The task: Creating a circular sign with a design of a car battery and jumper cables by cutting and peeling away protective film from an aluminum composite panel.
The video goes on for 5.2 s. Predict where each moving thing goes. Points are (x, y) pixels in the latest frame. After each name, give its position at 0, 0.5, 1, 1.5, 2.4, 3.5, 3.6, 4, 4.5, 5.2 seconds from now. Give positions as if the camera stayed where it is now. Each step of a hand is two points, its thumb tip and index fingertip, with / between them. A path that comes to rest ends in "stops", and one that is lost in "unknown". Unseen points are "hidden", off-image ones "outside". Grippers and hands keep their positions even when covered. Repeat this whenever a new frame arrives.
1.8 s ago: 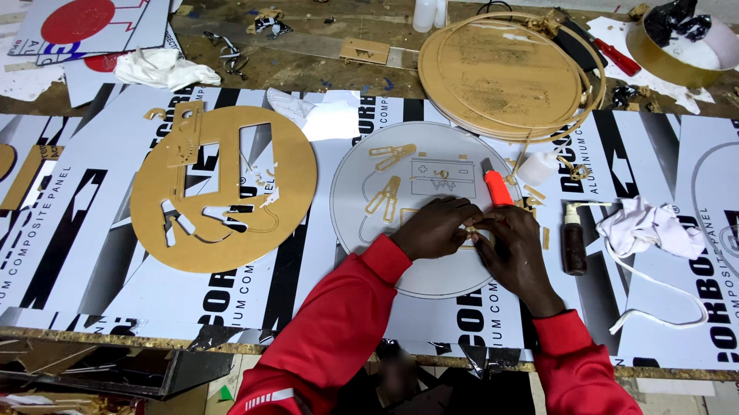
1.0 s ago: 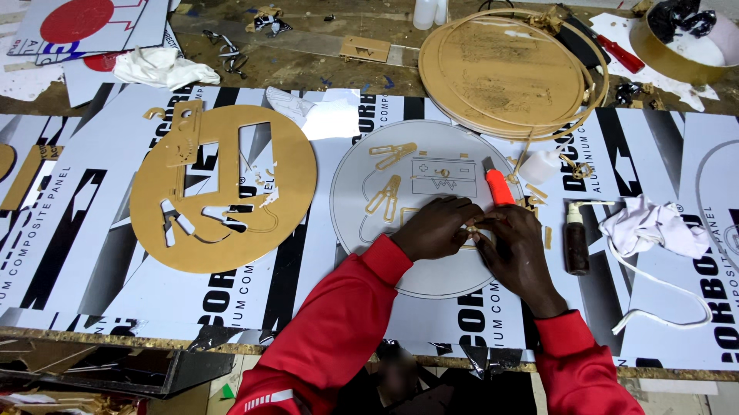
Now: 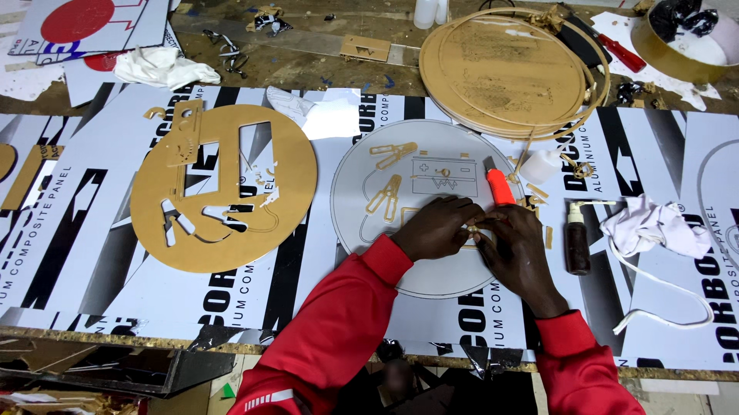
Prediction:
left hand: (470, 231)/(479, 223) (471, 234)/(479, 223) (471, 234)/(480, 224) (471, 233)/(480, 223) (470, 234)/(480, 222) (470, 236)/(485, 217) (471, 235)/(487, 216) (471, 232)/(489, 207) (449, 213)/(466, 197) (464, 222)/(479, 206)
right hand: (475, 235)/(475, 226) (475, 235)/(476, 227) (476, 235)/(477, 227) (478, 239)/(478, 228) (476, 238)/(478, 227) (477, 238)/(478, 229) (477, 238)/(478, 230) (484, 235)/(483, 231) (471, 239)/(474, 229) (515, 222)/(509, 216)

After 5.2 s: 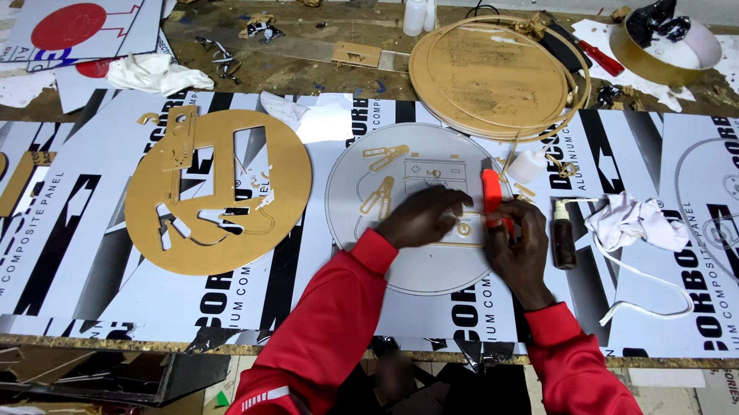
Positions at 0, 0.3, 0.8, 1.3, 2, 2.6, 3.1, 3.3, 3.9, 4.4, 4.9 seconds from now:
small gold ring cutout: (436, 173) (436, 173) (436, 173) (436, 173) hidden hidden (410, 154) (429, 175) (423, 172) (430, 174) (427, 177)
left hand: (454, 222)/(467, 206) (463, 236)/(477, 221) (448, 192)/(459, 173) (401, 161)/(408, 150) (413, 174)/(416, 168) (408, 171)/(411, 166) (401, 157)/(410, 153) (420, 171)/(432, 167) stops
right hand: (502, 220)/(496, 214) (503, 218)/(498, 213) (505, 218)/(498, 214) (504, 221)/(493, 221) (450, 201)/(444, 184) (432, 182)/(425, 177) (439, 177)/(432, 169) (435, 174)/(435, 162) (428, 179)/(428, 161) stops

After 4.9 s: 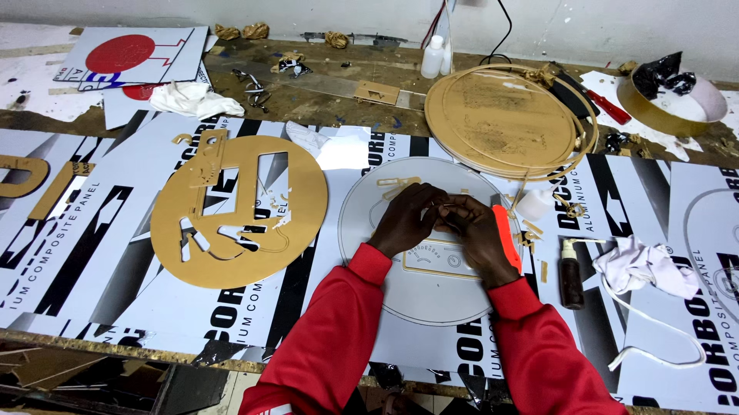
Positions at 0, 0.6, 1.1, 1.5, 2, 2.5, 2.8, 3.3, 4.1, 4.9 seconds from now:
left hand: (436, 207)/(446, 201) (437, 211)/(443, 210) (440, 211)/(446, 209) (437, 206)/(443, 188) (439, 207)/(439, 189) (440, 212)/(444, 192) (445, 209)/(449, 194) (432, 191)/(435, 184) (408, 177)/(407, 168) (406, 204)/(407, 189)
right hand: (441, 210)/(440, 198) (442, 213)/(440, 200) (447, 209)/(445, 196) (444, 209)/(442, 197) (446, 207)/(443, 204) (446, 212)/(443, 206) (457, 207)/(455, 211) (448, 209)/(442, 210) (486, 190)/(536, 142) (466, 222)/(462, 212)

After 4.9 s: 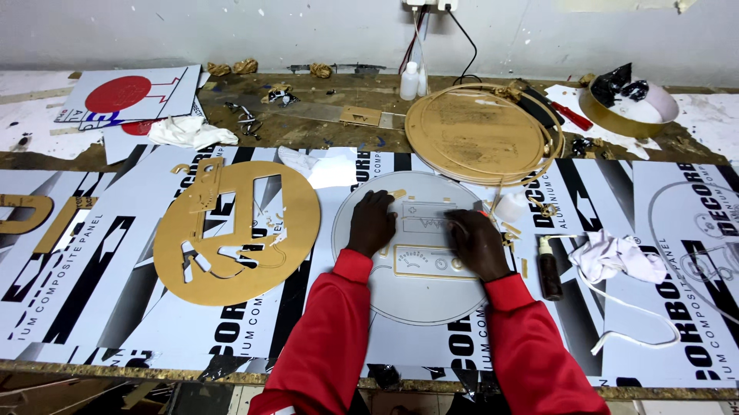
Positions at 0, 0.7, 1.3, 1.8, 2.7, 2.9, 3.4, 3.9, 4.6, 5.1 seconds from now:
left hand: (394, 213)/(393, 200) (390, 215)/(391, 201) (405, 222)/(414, 211) (406, 221)/(417, 213) (434, 229)/(439, 215) (434, 232)/(439, 218) (417, 220)/(420, 212) (404, 227)/(405, 218) (368, 229)/(375, 215) (376, 230)/(384, 224)
right hand: (449, 226)/(445, 217) (469, 237)/(467, 223) (460, 225)/(457, 223) (459, 224)/(456, 221) (443, 235)/(440, 230) (448, 233)/(444, 229) (466, 229)/(463, 226) (452, 252)/(450, 240) (488, 243)/(490, 236) (495, 242)/(493, 239)

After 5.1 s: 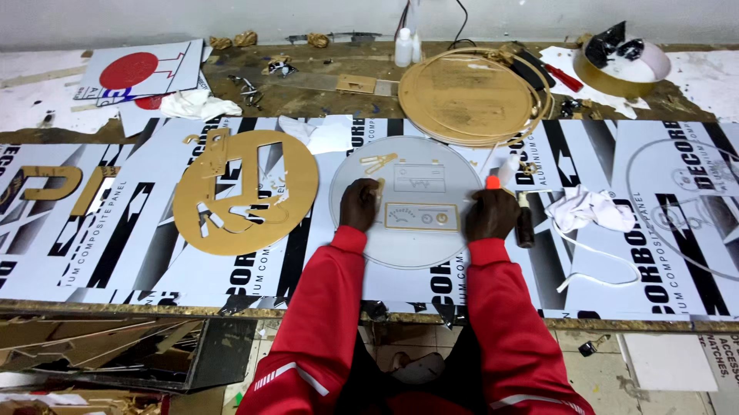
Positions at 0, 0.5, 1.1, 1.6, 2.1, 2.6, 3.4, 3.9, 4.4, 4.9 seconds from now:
left hand: (369, 191)/(376, 185) (376, 197)/(379, 191) (381, 202)/(383, 196) (384, 205)/(385, 200) (392, 210)/(392, 196) (396, 216)/(398, 201) (397, 219)/(408, 202) (406, 214)/(414, 199) (406, 214)/(415, 199) (401, 205)/(406, 193)
right hand: (479, 200)/(476, 197) (472, 206)/(469, 202) (468, 217)/(462, 213) (465, 219)/(463, 213) (464, 217)/(461, 211) stops

